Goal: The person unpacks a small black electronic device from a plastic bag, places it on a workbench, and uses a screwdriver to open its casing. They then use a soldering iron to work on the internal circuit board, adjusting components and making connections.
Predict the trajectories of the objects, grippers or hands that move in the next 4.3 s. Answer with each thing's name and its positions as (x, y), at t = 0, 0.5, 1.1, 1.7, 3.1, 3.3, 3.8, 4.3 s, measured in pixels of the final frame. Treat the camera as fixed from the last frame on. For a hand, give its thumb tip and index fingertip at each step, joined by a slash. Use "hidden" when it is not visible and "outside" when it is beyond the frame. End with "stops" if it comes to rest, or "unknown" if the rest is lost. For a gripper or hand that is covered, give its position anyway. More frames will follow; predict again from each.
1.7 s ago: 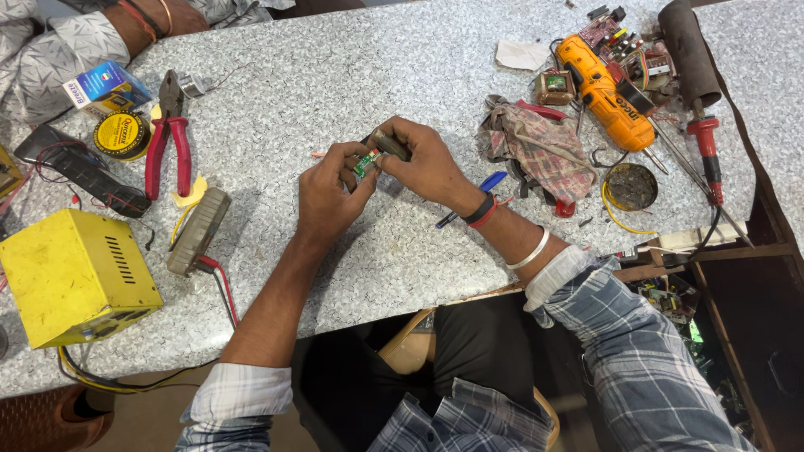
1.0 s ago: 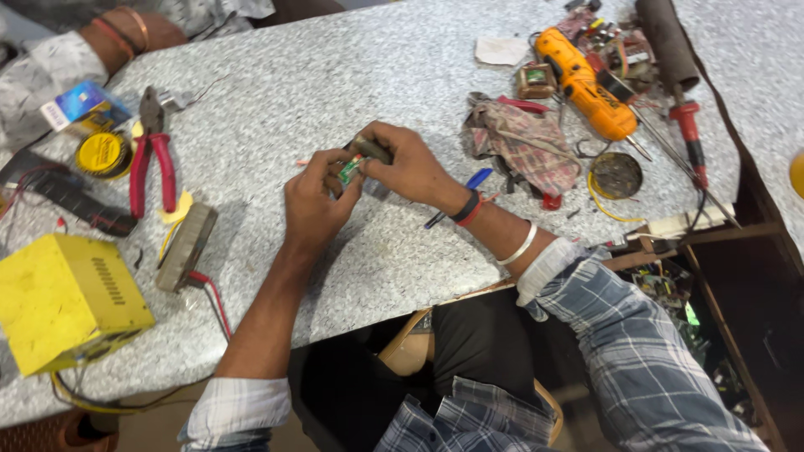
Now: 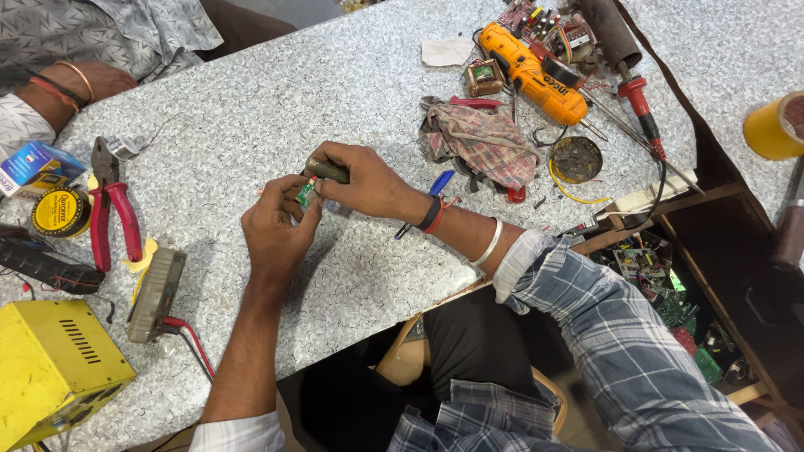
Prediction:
small green circuit board: (306, 192) (299, 184) (290, 187) (289, 190) (300, 207) (301, 209) (300, 209) (296, 196)
screwdriver with translucent olive handle: (327, 169) (328, 167) (324, 169) (323, 173) (317, 186) (317, 190) (318, 189) (321, 177)
left hand: (318, 197)/(302, 178) (301, 189)/(286, 174) (296, 186)/(287, 179) (298, 187)/(292, 183) (290, 189)/(294, 214) (293, 189)/(298, 215) (294, 187)/(289, 215) (300, 188)/(295, 207)
right hand: (319, 187)/(314, 171) (313, 188)/(309, 166) (309, 194)/(304, 166) (306, 193)/(307, 174) (305, 207)/(305, 187) (308, 211)/(304, 191) (306, 206)/(309, 193) (306, 196)/(310, 178)

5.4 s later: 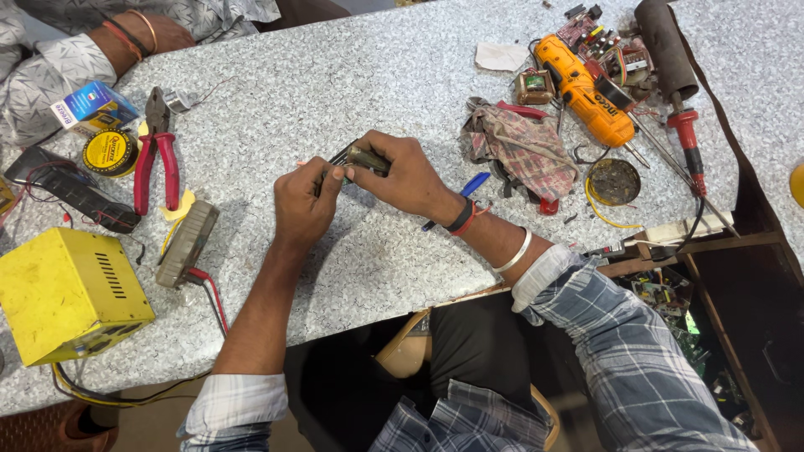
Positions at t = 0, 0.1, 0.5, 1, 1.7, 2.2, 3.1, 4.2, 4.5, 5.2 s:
left hand: (342, 166)/(337, 182) (340, 167)/(337, 182) (340, 163)/(337, 178) (339, 166)/(335, 184) (341, 166)/(332, 184) (347, 169)/(337, 167) (350, 168)/(336, 173) (349, 177)/(346, 158) (352, 185)/(351, 153) (353, 173)/(347, 150)
right hand: (348, 172)/(356, 159) (349, 172)/(357, 159) (350, 168)/(360, 155) (351, 168)/(360, 156) (350, 164)/(357, 152) (354, 162)/(360, 150) (355, 160)/(360, 149) (351, 184)/(357, 160) (365, 184)/(367, 160) (369, 185)/(379, 161)

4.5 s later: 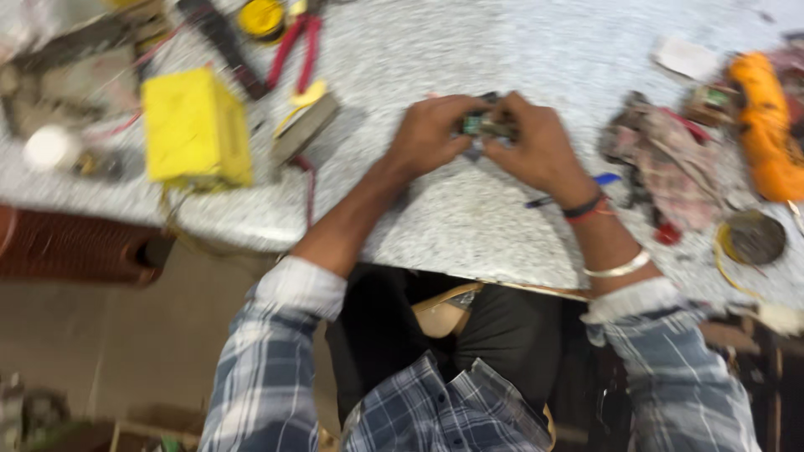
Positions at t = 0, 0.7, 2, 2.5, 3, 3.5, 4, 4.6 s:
small green circuit board: (475, 124) (479, 114) (486, 138) (491, 152) (482, 146) hidden hidden hidden
screwdriver with translucent olive handle: (499, 128) (499, 129) hidden hidden hidden (598, 148) (544, 125) (544, 137)
larger green circuit board with coloured wires: hidden hidden hidden hidden hidden (490, 155) (492, 143) (486, 137)
pink checked rag: (662, 161) (662, 161) hidden (692, 152) stops
left hand: (471, 137)/(486, 104) (481, 125)/(484, 100) (481, 140)/(488, 128) (489, 139)/(496, 130) (492, 115)/(484, 102) (494, 131)/(487, 123) (489, 118)/(479, 113) (487, 117)/(477, 119)

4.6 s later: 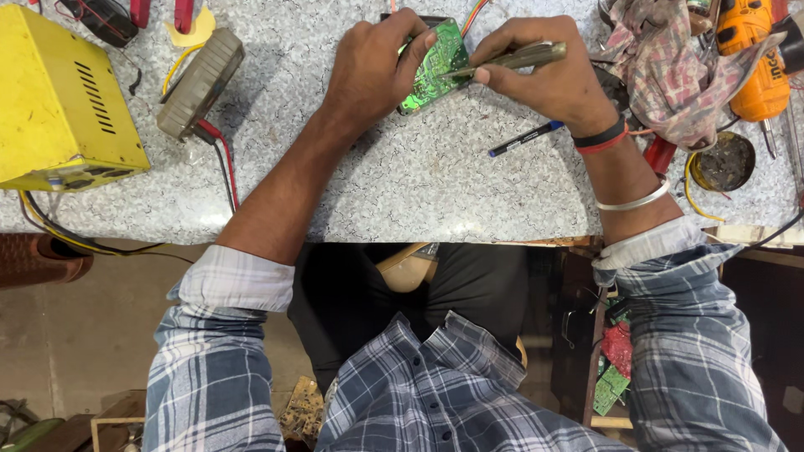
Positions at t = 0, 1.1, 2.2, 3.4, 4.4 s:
screwdriver with translucent olive handle: (505, 62) (501, 70) (497, 69) (495, 91) (491, 92)
larger green circuit board with coloured wires: (435, 65) (436, 73) (436, 75) (439, 98) (440, 91)
left hand: (434, 39)/(423, 43) (438, 43)/(425, 45) (438, 46)/(426, 45) (451, 64)/(441, 65) (447, 54)/(438, 56)
right hand: (477, 77)/(476, 62) (466, 83)/(463, 72) (464, 84)/(458, 74) (466, 114)/(456, 101) (461, 119)/(453, 105)

